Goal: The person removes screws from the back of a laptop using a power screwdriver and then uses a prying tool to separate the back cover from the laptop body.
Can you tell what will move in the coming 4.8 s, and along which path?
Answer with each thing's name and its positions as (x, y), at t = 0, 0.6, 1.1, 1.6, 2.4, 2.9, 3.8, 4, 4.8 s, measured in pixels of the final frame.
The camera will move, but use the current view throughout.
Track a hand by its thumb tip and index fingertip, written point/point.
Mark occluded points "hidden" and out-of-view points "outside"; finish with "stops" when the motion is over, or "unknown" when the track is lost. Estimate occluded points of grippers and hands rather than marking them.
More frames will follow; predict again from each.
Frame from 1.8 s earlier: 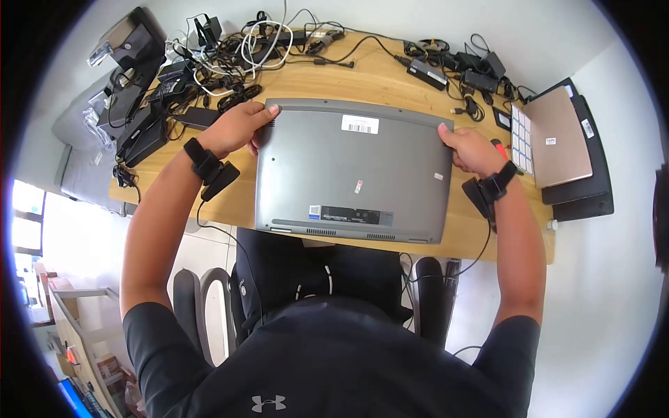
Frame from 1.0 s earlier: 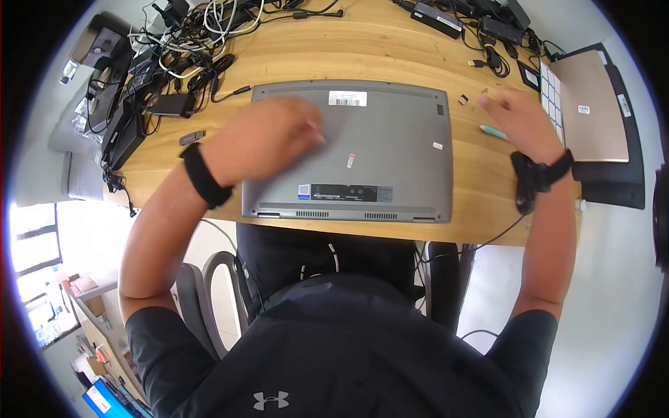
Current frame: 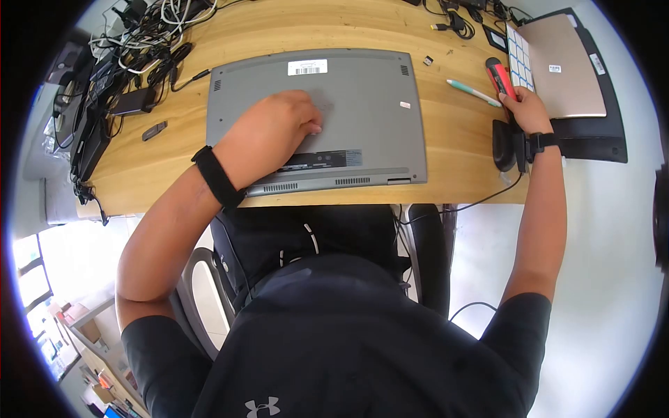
red and black power screwdriver: (504, 83) (636, 154) (547, 205) (543, 195) (538, 190) (538, 198) stops

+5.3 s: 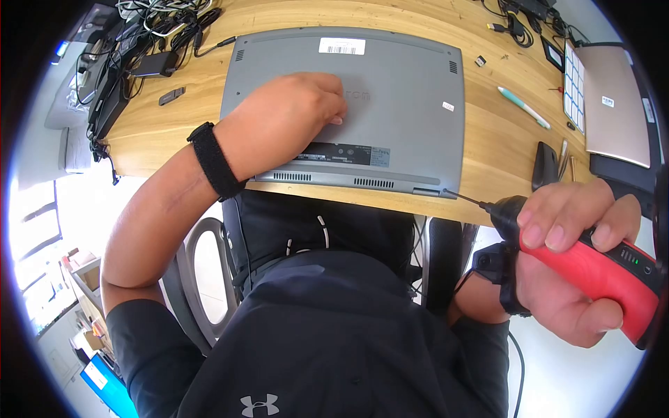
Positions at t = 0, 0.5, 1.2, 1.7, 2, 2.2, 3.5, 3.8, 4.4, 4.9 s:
red and black power screwdriver: (580, 263) (583, 260) (580, 259) (581, 257) (582, 254) (582, 255) (577, 263) (579, 265) (589, 264) (537, 241)
small black screw: (445, 190) (463, 187) (450, 184) (462, 188) (467, 192) (449, 201) (316, 263) (322, 264) (417, 174) hidden
left hand: (323, 116)/(330, 114) (325, 119)/(326, 116) (324, 125)/(325, 120) (322, 132)/(328, 128) (323, 133)/(328, 128) (319, 132)/(326, 124) (147, 138)/(146, 128) (204, 183)/(200, 160) (403, 191)/(409, 172) (248, 155)/(256, 142)
right hand: (584, 358)/(600, 237) (590, 353)/(601, 237) (594, 342)/(601, 235) (599, 334)/(603, 229) (602, 334)/(604, 221) unknown

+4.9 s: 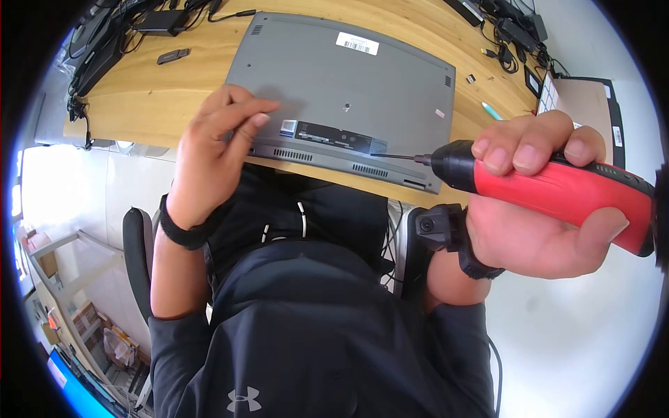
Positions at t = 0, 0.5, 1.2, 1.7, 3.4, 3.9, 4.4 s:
red and black power screwdriver: (546, 190) (478, 145) (110, 113) outside (588, 103) hidden hidden
left hand: (263, 120)/(275, 109) (191, 111)/(201, 96) (192, 139)/(187, 134) (184, 102)/(186, 93) (85, 159)/(89, 162) unknown
right hand: (619, 252)/(577, 154) (620, 230)/(511, 80) unknown

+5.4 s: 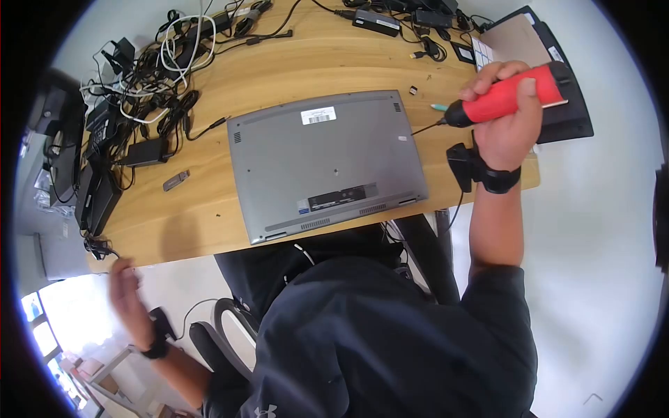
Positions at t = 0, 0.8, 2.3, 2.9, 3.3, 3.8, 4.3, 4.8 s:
red and black power screwdriver: (509, 96) (501, 98) (486, 99) (486, 92) (482, 94) (487, 96) (493, 97) (510, 95)
small black screw: hidden (424, 127) (396, 136) (407, 131) (409, 130) stops
left hand: (123, 272)/(124, 262) (207, 212)/(204, 213) (212, 217)/(207, 213) (283, 185)/(274, 167) (402, 149)/(395, 133) (395, 146)/(401, 134) (396, 143)/(399, 134) (399, 137)/(398, 134)
right hand: (529, 80)/(503, 74) (512, 95)/(488, 81) (507, 96)/(473, 77) (509, 87)/(471, 73) (512, 88)/(471, 73) (519, 94)/(476, 74) (525, 92)/(483, 73) (560, 104)/(510, 73)

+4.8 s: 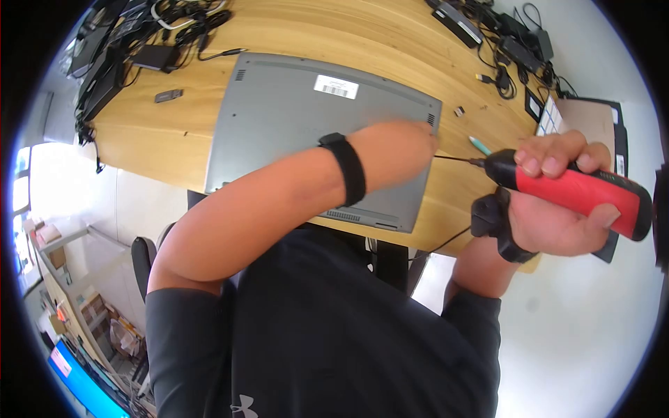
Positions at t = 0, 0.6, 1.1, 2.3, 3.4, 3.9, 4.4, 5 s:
red and black power screwdriver: (570, 190) (573, 198) (399, 148) (298, 118) (400, 128) (552, 45) (533, 36) (522, 32)
small black screw: (434, 156) hidden hidden (177, 128) stops
small black screw: hidden hidden (322, 156) (321, 157) (352, 148) hidden hidden hidden
left hand: (415, 154)/(417, 150) (337, 130)/(346, 112) (169, 155)/(169, 146) (164, 139)/(167, 137) (318, 160)/(317, 154) (194, 121)/(189, 119) (169, 133)/(165, 133) (171, 132)/(167, 132)
right hand: (617, 242)/(586, 164) (626, 273)/(600, 165) (482, 250)/(390, 108) (261, 219)/(303, 91) (461, 230)/(372, 83) (574, 19)/(547, 17) (544, 7)/(524, 14) (526, 7)/(505, 11)

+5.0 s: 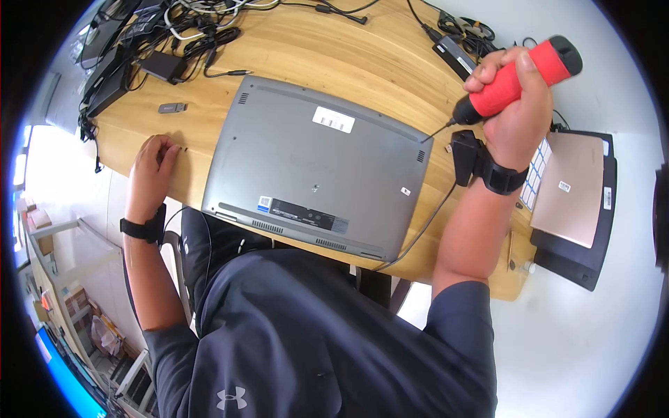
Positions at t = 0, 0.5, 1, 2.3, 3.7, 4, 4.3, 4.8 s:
red and black power screwdriver: (516, 80) (515, 112) (523, 109) (569, 131) (453, 49) (439, 23) (453, 29) (470, 28)
small black screw: (422, 142) (401, 148) (409, 148) (425, 131) hidden hidden hidden hidden
small black screw: hidden hidden hidden hidden (342, 123) (345, 116) (355, 113) (382, 113)
left hand: (173, 146)/(169, 145) (178, 152)/(174, 149) (179, 134)/(176, 131) (421, 141)/(417, 136) (162, 142)/(161, 142) (171, 139)/(168, 140) (172, 136)/(169, 138) (268, 85)/(272, 89)
right hand: (524, 56)/(502, 59) (525, 105)/(512, 92) (521, 102)/(511, 93) (578, 128)/(561, 110) (449, 19)/(445, 24) outside/(422, 7) (440, 4)/(437, 9) (441, 8)/(438, 15)

